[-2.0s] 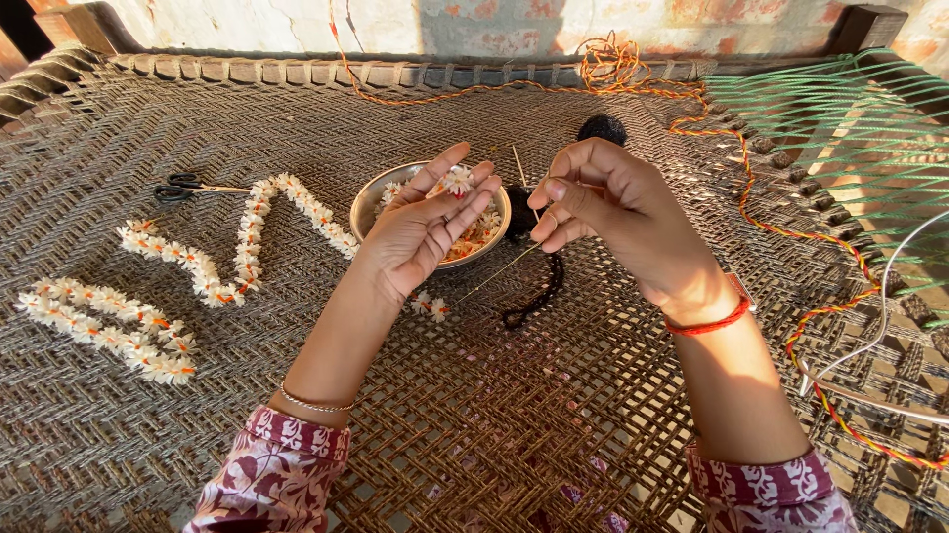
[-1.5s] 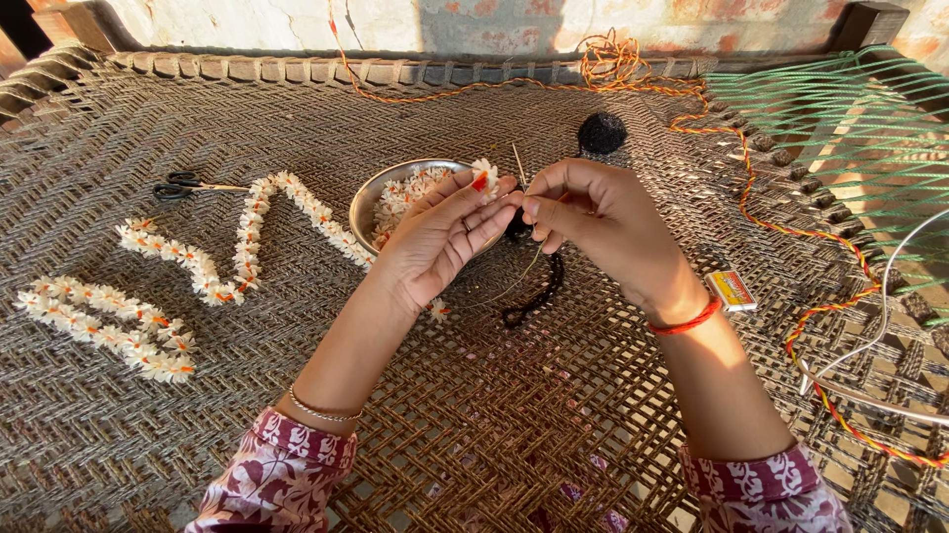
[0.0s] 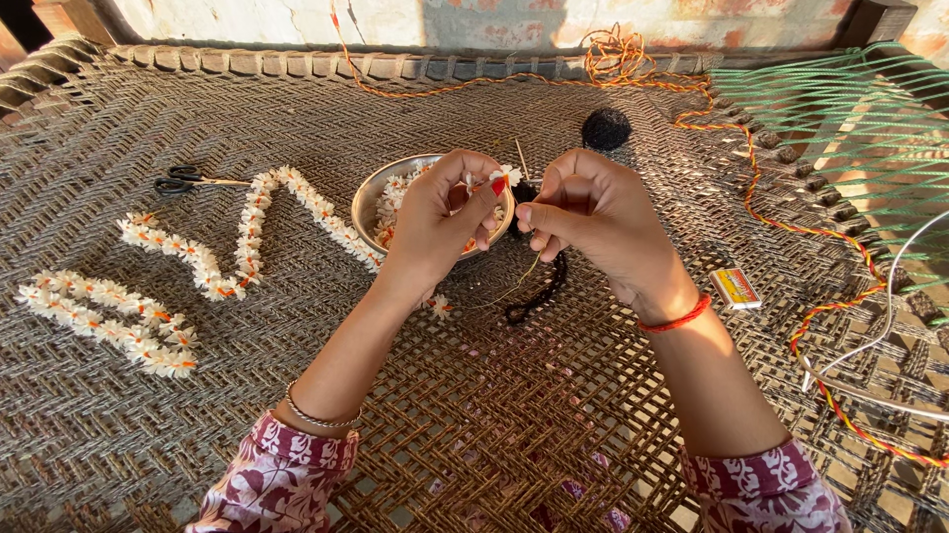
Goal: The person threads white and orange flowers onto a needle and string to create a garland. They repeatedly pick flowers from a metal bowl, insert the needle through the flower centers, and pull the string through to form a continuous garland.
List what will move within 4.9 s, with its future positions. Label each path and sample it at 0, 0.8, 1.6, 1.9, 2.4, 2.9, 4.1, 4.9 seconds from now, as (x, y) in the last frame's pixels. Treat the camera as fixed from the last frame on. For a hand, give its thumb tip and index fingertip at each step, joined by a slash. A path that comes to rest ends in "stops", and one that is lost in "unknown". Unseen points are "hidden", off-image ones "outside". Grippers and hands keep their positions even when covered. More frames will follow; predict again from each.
white and orange flower: (507, 176) (513, 179) (526, 189) (508, 206) (498, 210) (500, 214) (512, 177) (520, 222)
left hand: (500, 186)/(501, 180) (505, 190)/(512, 174) (466, 186)/(477, 151) (469, 185)/(478, 142) (477, 190)/(490, 148) (481, 192)/(490, 154) (489, 174)/(497, 163) (515, 215)/(515, 200)
right hand: (527, 209)/(542, 200) (527, 211)/(544, 196) (541, 212)/(553, 188) (525, 228)/(533, 206) (523, 222)/(534, 183) (532, 219)/(540, 180) (529, 206)/(547, 165) (526, 198)/(522, 186)

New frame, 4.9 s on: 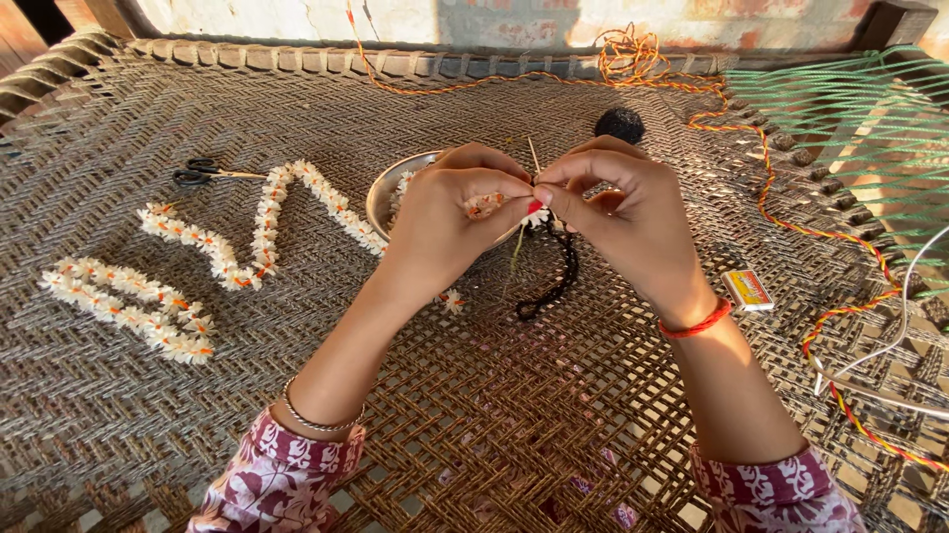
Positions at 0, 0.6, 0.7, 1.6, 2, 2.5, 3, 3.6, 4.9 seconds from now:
threaded sewing needle: (534, 188) (579, 195) (593, 194) (527, 216) (525, 195) (497, 169) (467, 238) (502, 231) (479, 243)
long white and orange flower garland: (271, 198) (271, 198) (271, 198) (252, 215) (282, 199) (285, 165) (300, 207) (255, 214) (255, 214)
white and orange flower: (535, 215) (481, 264) (462, 274) (421, 279) (378, 235) (375, 171) (395, 253) (375, 257) hidden
left hand: (532, 207)/(532, 193) (478, 268)/(480, 259) (465, 278)/(467, 270) (369, 283)/(355, 245) (294, 200)/(285, 170) (272, 99)/(283, 58) (321, 178)/(329, 161) (399, 212)/(410, 197) (461, 210)/(476, 184)
right hand: (543, 191)/(540, 179) (601, 180)/(586, 181) (615, 181)/(603, 187) (544, 231)/(536, 252) (534, 207)/(520, 214) (503, 178)/(495, 187) (461, 244)/(452, 245) (508, 234)/(500, 235) (489, 249)/(478, 251)

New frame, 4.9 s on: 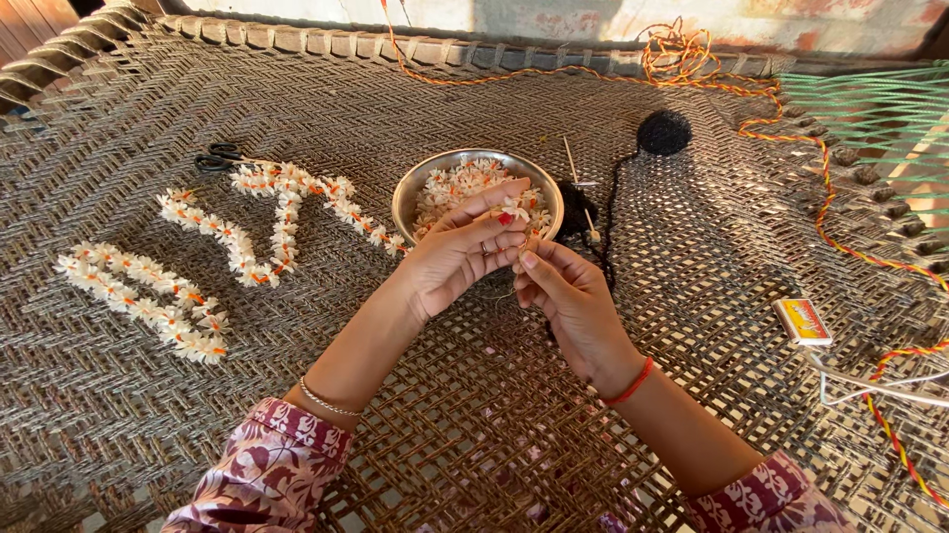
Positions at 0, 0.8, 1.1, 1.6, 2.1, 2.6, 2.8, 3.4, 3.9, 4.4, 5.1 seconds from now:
threaded sewing needle: (522, 249) (533, 262) (534, 261) (533, 260) (528, 254) (528, 259) (525, 257) (516, 262) (530, 268) (519, 288) (519, 283)
white and orange flower: (515, 213) (534, 221) (537, 221) (535, 220) (534, 220) (538, 243) (522, 250) (504, 275) (444, 288) (411, 277) (418, 289)
left hand: (504, 213)/(521, 186) (519, 228)/(530, 211) (519, 231)/(531, 212) (519, 230)/(532, 213) (516, 227)/(528, 210) (519, 245)/(525, 215) (520, 259)/(525, 218) (496, 282)/(508, 233) (441, 293)/(449, 275) (407, 280)/(412, 272) (433, 215)/(433, 207)
right hand: (533, 256)/(520, 257) (541, 252)/(529, 250) (543, 251)/(530, 247) (541, 250)/(530, 248) (529, 268)/(542, 247) (532, 265)/(555, 248) (538, 257)/(547, 245) (527, 262)/(512, 252) (550, 245)/(527, 242) (531, 270)/(512, 273) (526, 269)/(505, 255)

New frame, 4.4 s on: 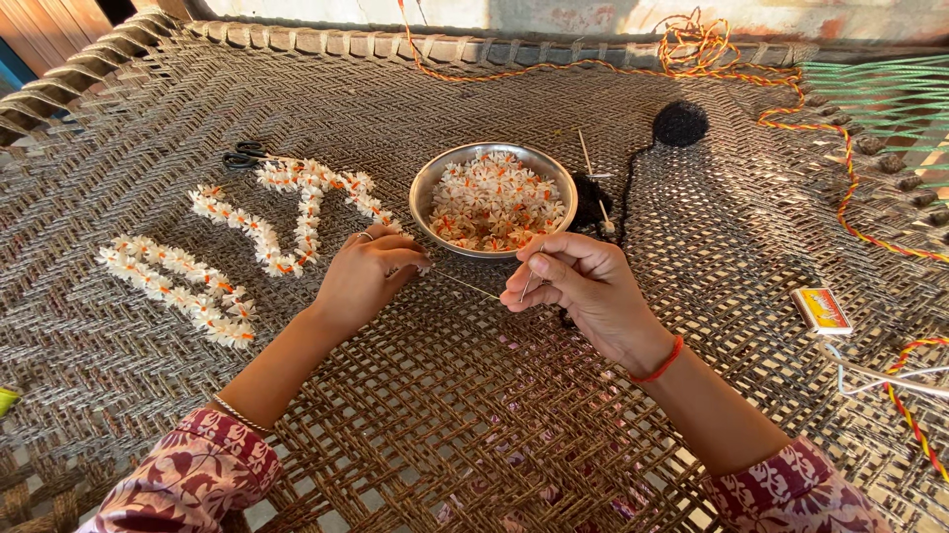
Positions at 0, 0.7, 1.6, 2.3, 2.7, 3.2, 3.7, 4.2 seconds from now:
threaded sewing needle: (528, 277) (528, 273) (527, 272) (524, 262) (521, 253) stops
white and orange flower: hidden hidden hidden (483, 216) (500, 239) stops
left hand: (421, 272)/(426, 264) (446, 210)/(446, 202) (433, 214)/(457, 209) (468, 220)/(475, 217) (487, 234)/(500, 231) (485, 234)/(493, 238) stops
right hand: (539, 259)/(521, 262) (535, 259)/(515, 246) (535, 257)/(514, 246) (529, 268)/(515, 237) (524, 276)/(531, 239) stops

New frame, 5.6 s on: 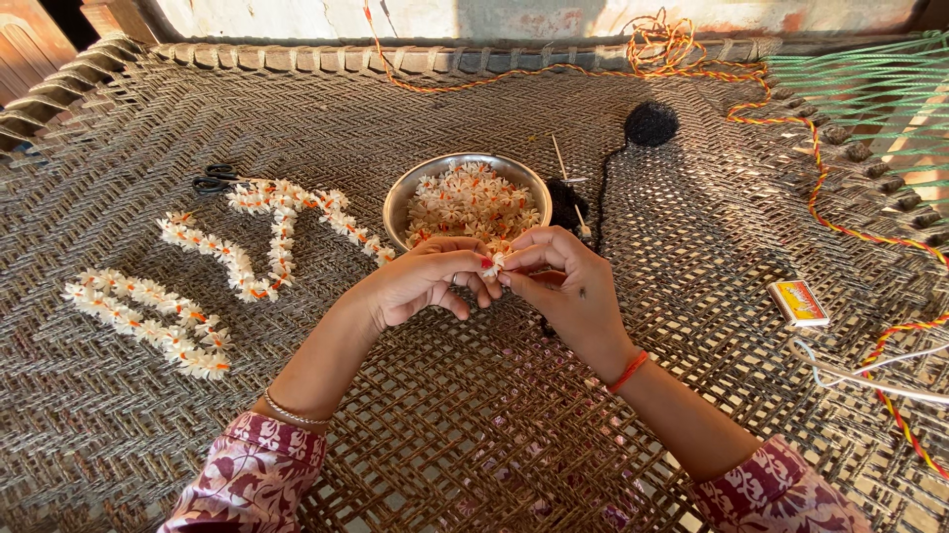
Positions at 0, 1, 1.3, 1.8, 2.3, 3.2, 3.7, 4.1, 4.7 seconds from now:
threaded sewing needle: (500, 264) (497, 263) (494, 260) (491, 262) (486, 278) (501, 260) (499, 262) (500, 260) (505, 245)
white and orange flower: (494, 265) (495, 278) (490, 278) (422, 290) (413, 276) (402, 284) (402, 284) (402, 284) hidden
white and orange flower: hidden hidden hidden hidden hidden hidden hidden (459, 198) (502, 217)
left hand: (484, 259)/(489, 268) (495, 268)/(495, 282) (483, 271)/(478, 287) (418, 282)/(408, 297) (408, 275)/(390, 283) (433, 193)/(435, 185) (439, 204)/(442, 198) (453, 196)/(455, 187) (493, 226)/(499, 198)
right hand: (508, 276)/(514, 245) (504, 274)/(502, 263) (510, 262)/(503, 254) (505, 265)/(500, 259) (497, 277)/(495, 272) (510, 263)/(501, 262) (505, 269)/(499, 270) (510, 263)/(501, 258) (513, 261)/(501, 255)

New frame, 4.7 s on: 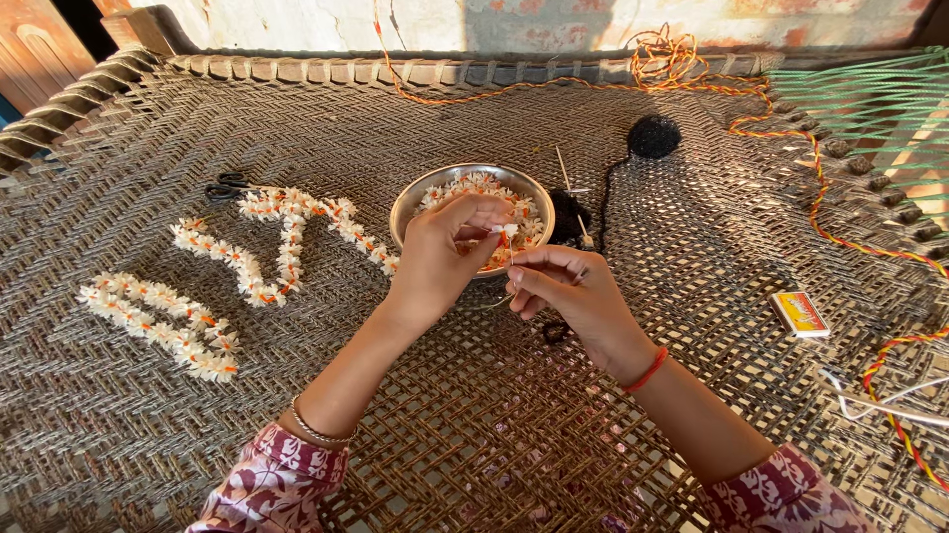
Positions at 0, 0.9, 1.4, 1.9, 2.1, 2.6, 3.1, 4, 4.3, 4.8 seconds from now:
threaded sewing needle: (510, 256) (507, 264) (512, 267) (512, 265) (513, 264) (518, 259) (527, 257) (518, 262) (519, 258) (529, 251)
white and orange flower: (507, 230) (508, 236) (515, 240) (514, 237) (513, 236) (509, 255) (517, 269) (507, 284) (503, 295) (473, 299)
left hand: (499, 237)/(505, 210) (497, 237)/(509, 213) (513, 257)/(515, 215) (507, 250)/(510, 206) (507, 251)/(510, 213) (510, 264)/(514, 220) (508, 279)/(514, 240) (494, 290)/(495, 278) (501, 293)/(509, 278) (474, 295)/(479, 289)
right hand: (518, 272)/(506, 266) (516, 276)/(506, 275) (519, 275)/(509, 264) (515, 275)/(525, 261) (514, 279)/(524, 253) (530, 260)/(525, 247) (538, 248)/(526, 247) (533, 249)/(520, 249) (535, 246)/(523, 246) (544, 237)/(532, 234)

